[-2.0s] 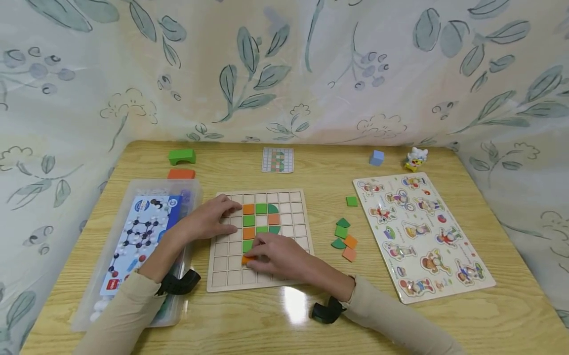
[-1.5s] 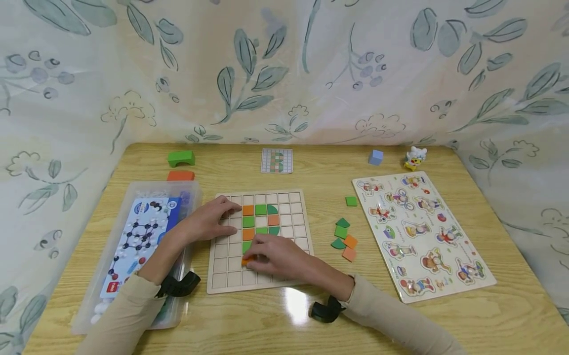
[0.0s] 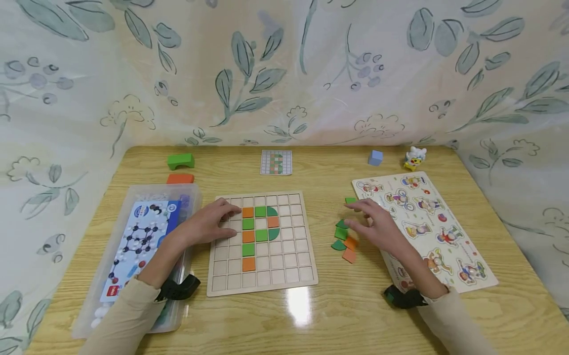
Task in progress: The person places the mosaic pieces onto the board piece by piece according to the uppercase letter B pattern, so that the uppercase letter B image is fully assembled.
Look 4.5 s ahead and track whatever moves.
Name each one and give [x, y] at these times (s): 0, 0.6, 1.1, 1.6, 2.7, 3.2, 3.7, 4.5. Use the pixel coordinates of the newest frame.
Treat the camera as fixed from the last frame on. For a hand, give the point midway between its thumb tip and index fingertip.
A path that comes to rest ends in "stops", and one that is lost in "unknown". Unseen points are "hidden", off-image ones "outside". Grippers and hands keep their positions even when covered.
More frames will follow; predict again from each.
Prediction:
green square tile: [350, 201] [351, 202] [351, 202] [352, 202] [351, 202] [351, 202] [351, 203] [301, 235]
right hand: [347, 215] [350, 203] [351, 204] [352, 203] [351, 204] [351, 203] [351, 203] [303, 237]

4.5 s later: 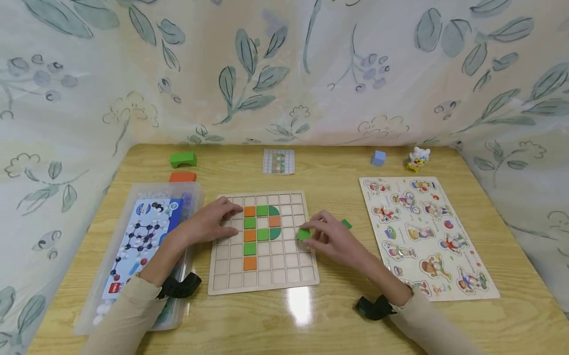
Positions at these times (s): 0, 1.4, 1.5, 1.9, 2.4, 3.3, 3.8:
green square tile: [303, 235] [249, 278] stops
right hand: [305, 237] [247, 283] [247, 283] [246, 284] [247, 286] [347, 233] [358, 237]

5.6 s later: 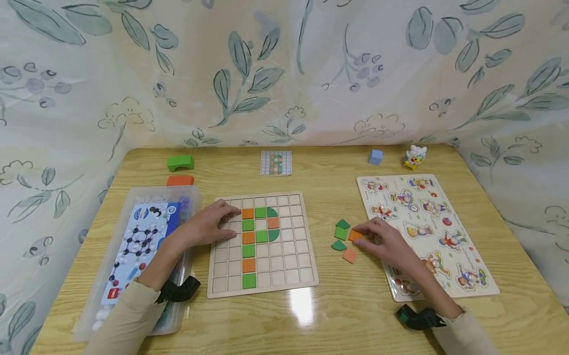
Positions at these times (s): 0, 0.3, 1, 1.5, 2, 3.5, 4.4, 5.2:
orange square tile: [356, 236] [356, 236] [356, 235] [355, 235] [336, 232] [260, 250] stops
right hand: [356, 237] [355, 238] [355, 238] [356, 238] [336, 236] [260, 253] [267, 254] [342, 226]

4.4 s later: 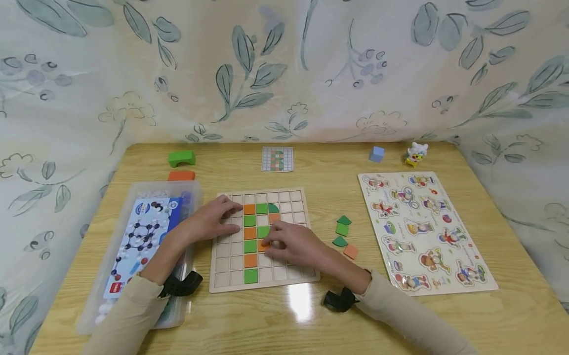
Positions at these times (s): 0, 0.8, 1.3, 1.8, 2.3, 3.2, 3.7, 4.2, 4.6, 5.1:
dark green quarter-circle tile: [344, 221] [344, 221] [342, 220] [339, 218] [333, 215] [328, 216] [328, 215] [313, 223] [279, 241] [276, 243]
right hand: [269, 250] [343, 222] [344, 220] [344, 218] [336, 217] [327, 221] [327, 217] [310, 226] [277, 243] [273, 246]

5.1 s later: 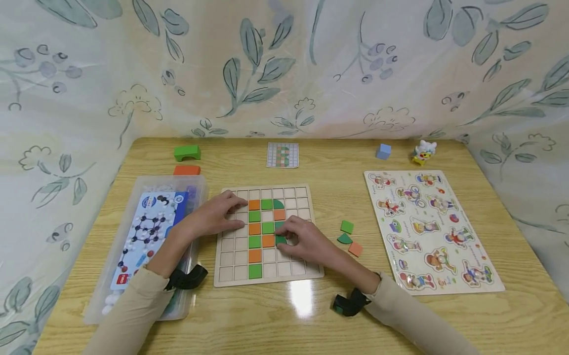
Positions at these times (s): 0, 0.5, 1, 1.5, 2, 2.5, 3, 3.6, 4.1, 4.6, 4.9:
green square tile: [347, 227] [347, 227] [347, 227] [347, 227] [347, 227] [347, 227] [349, 226] [349, 225] [349, 225] [335, 229] [311, 241]
right hand: [278, 242] [279, 244] [278, 244] [279, 246] [322, 233] [352, 226] [351, 227] [352, 226] [351, 228] [337, 231] [310, 246]

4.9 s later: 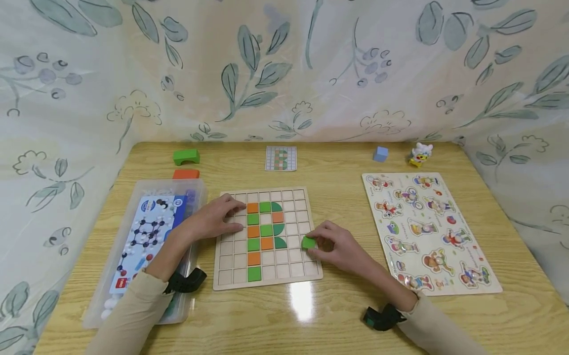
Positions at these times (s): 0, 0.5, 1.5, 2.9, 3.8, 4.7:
green square tile: [309, 243] [284, 258] stops
right hand: [308, 248] [284, 260] [282, 258] [285, 262] [357, 250] [358, 254]

